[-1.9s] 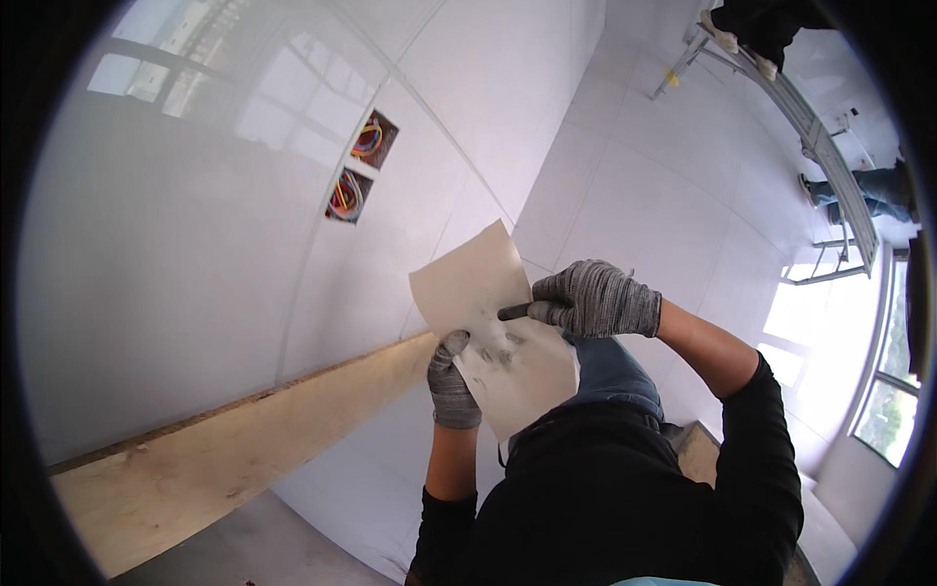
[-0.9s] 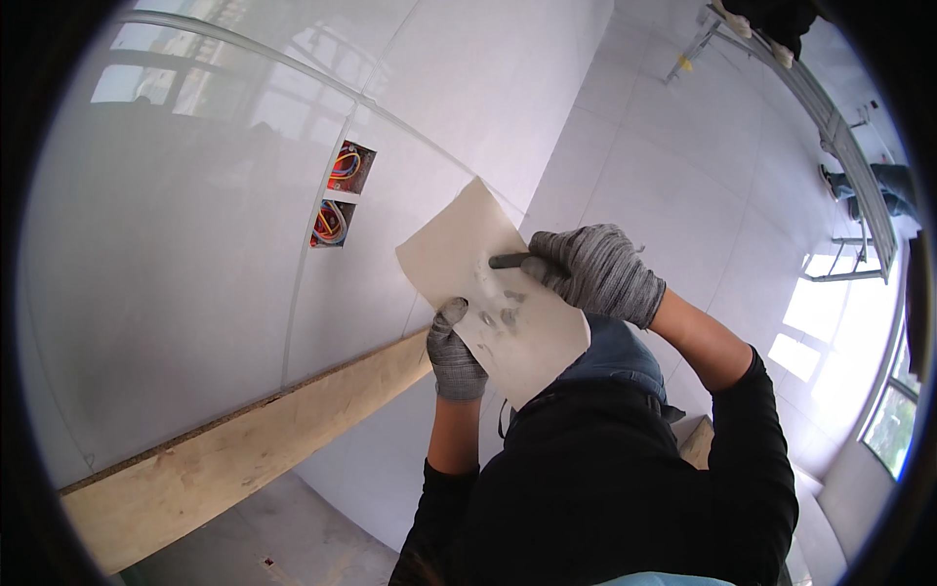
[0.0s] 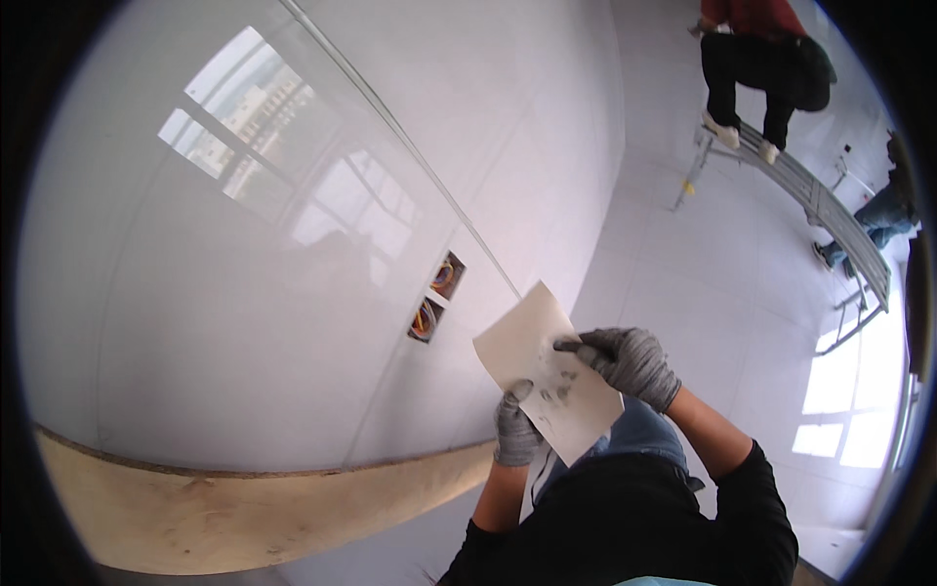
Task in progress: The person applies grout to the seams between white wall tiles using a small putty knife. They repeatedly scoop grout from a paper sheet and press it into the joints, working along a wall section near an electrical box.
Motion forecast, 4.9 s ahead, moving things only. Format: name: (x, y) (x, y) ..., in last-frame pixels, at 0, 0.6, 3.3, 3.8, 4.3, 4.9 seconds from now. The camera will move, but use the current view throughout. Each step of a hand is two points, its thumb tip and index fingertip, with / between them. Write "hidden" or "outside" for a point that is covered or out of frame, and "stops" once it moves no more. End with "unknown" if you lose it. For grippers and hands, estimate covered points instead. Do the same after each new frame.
white paper sheet: (546, 371) (556, 372) hidden hidden (568, 383) (581, 360)
small metal putty knife: (572, 347) (576, 271) (481, 219) (481, 219) (490, 203) (498, 187)
right hand: (587, 351)/(573, 343) (583, 277)/(583, 273) (486, 228)/(487, 213) (493, 233)/(485, 213) (501, 218)/(493, 195) (508, 190)/(503, 183)

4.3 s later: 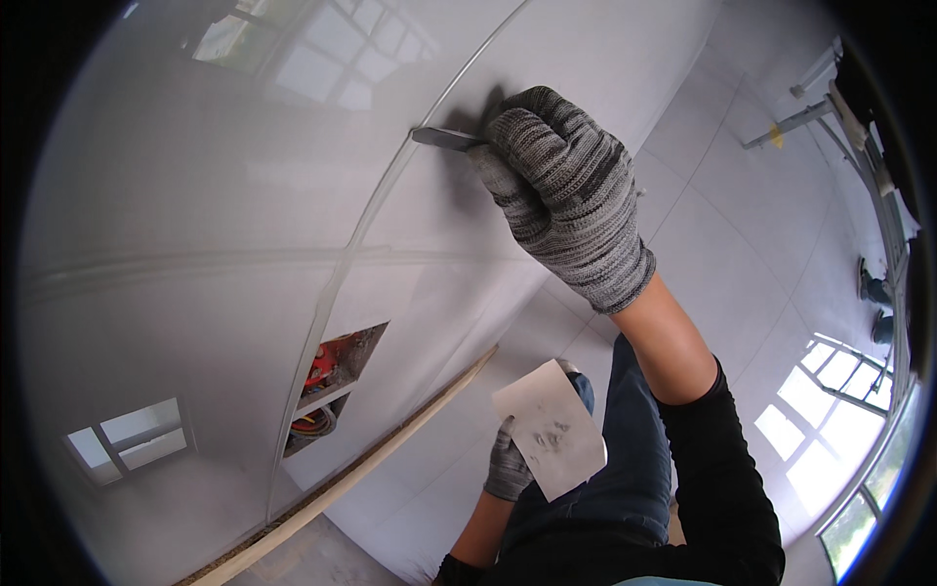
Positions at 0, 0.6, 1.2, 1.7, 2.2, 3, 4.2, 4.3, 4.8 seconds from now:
white paper sheet: (550, 428) (579, 398) hidden hidden (609, 356) hidden (639, 335) (648, 306) (654, 388)
small metal putty knife: (460, 141) (493, 89) (513, 69) (549, 33) (566, 12) outside hidden (768, 63) (682, 375)
left hand: (516, 411)/(551, 389) (541, 382)/(575, 367) unknown
right hand: (487, 182)/(469, 123) (523, 103)/(510, 79) (541, 93)/(539, 62) (565, 51)/(572, 27) (578, 30)/(582, 6) outside outside (781, 76)/(768, 73) (701, 376)/(712, 368)

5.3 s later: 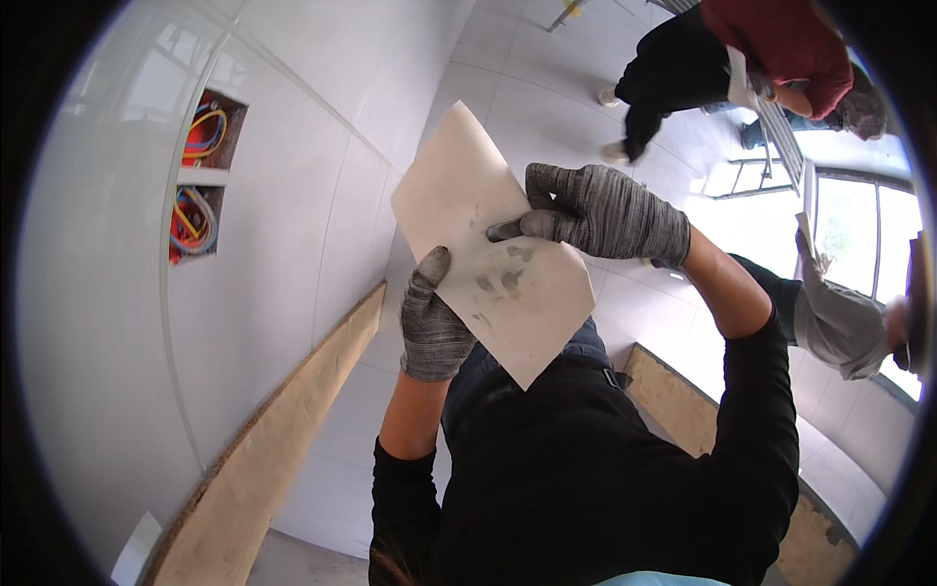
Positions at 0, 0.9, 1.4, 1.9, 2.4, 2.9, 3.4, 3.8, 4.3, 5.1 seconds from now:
white paper sheet: (490, 245) (449, 304) (444, 307) (454, 274) (444, 301) (506, 338) (509, 343) (506, 342) stops
small metal putty knife: (511, 230) (462, 249) (514, 193) (465, 230) (426, 168) (347, 150) (341, 133) stops
left hand: (440, 253)/(476, 228) (390, 316)/(423, 265) (384, 311)/(409, 272) (410, 284)/(434, 249) (419, 315)/(429, 299) (486, 341)/(498, 337) stops
right hand: (519, 232)/(541, 210) (486, 252)/(479, 223) (526, 212)/(517, 186) (487, 234)/(474, 210) (428, 169)/(430, 179) (342, 136)/(339, 155) (339, 121)/(335, 138) stops

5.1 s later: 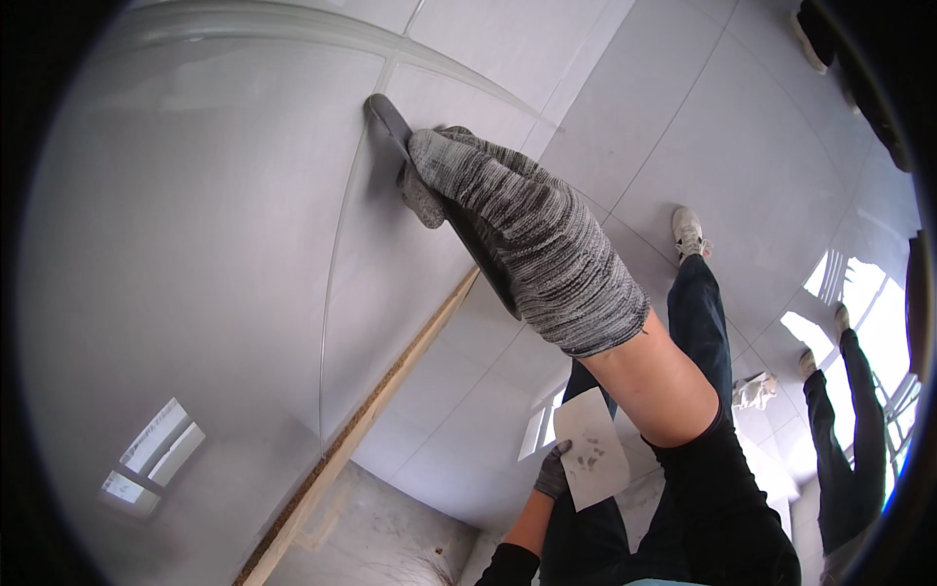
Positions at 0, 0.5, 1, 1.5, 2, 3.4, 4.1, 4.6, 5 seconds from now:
white paper sheet: (590, 448) (593, 449) (590, 452) (580, 455) (578, 454) (578, 400) (657, 414) (638, 404) (612, 369)
small metal putty knife: (439, 198) (422, 255) (413, 312) (429, 317) (433, 357) (582, 443) (690, 429) (667, 399) (686, 322)
left hand: (567, 444)/(582, 437) (569, 445)/(585, 438) (565, 450)/(585, 439) (555, 455)/(576, 439) (550, 459)/(569, 442) (536, 415)/(563, 383) (613, 431)/(639, 388) (601, 414)/(627, 379) (578, 376)/(593, 342)
right hand: (427, 157)/(403, 202) (397, 228)/(384, 242) (398, 289)/(385, 301) (420, 293)/(396, 292) (413, 344)/(399, 318) (592, 448)/(608, 427) (698, 433)/(700, 414) (676, 403)/(675, 383) (692, 326)/(701, 322)

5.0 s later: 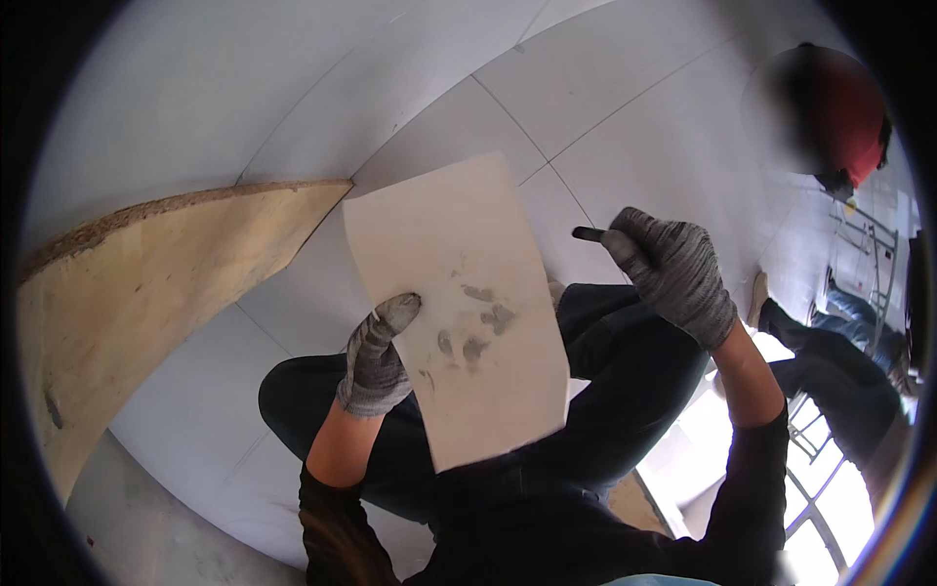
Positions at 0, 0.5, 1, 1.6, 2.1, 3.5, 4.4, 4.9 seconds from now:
white paper sheet: (461, 305) (481, 302) (444, 285) (434, 281) (427, 282) (451, 267) (419, 252) (411, 258)
small metal putty knife: (596, 236) (549, 288) (565, 262) (495, 271) (513, 272) (528, 285) (546, 220) (479, 259)
left hand: (395, 300)/(431, 260) (403, 328)/(461, 259) (373, 321)/(427, 258) (367, 328)/(408, 256) (357, 324)/(399, 251) (361, 297)/(425, 236) (346, 308)/(395, 233) (335, 308)/(395, 233)
right hand: (609, 236)/(618, 242) (571, 301)/(577, 274) (584, 280)/(586, 240) (505, 291)/(499, 261) (532, 292)/(532, 252) (538, 313)/(545, 276) (552, 250)/(556, 213) (486, 291)/(505, 229)

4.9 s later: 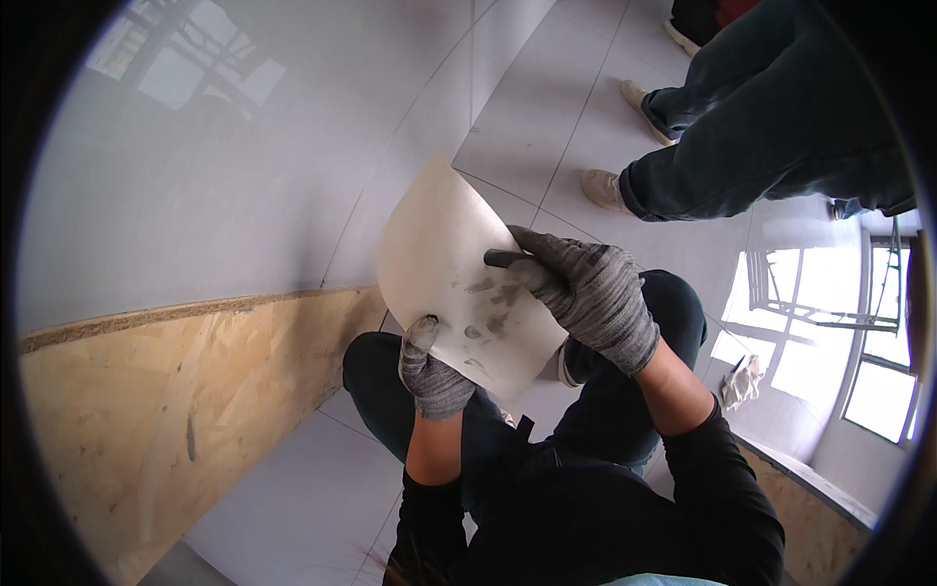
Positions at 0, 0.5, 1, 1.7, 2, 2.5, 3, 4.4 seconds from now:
white paper sheet: (464, 283) (456, 286) (444, 286) (454, 305) (465, 316) (457, 324) (451, 331) (445, 340)
small metal putty knife: (508, 259) (507, 256) (487, 269) (521, 184) (226, 146) (114, 217) (113, 232) (68, 265)
left hand: (422, 332)/(446, 275) (415, 335)/(436, 279) (410, 342)/(432, 283) (423, 337)/(440, 295) (437, 335)/(450, 308) (431, 344)/(441, 319) (425, 355)/(437, 326) (418, 365)/(428, 335)
right hand: (521, 276)/(516, 235) (515, 273)/(518, 227) (505, 286)/(497, 244) (520, 188)/(525, 188) (227, 170)/(250, 148) (146, 236)/(143, 188) (137, 254)/(132, 203) (85, 281)/(76, 232)

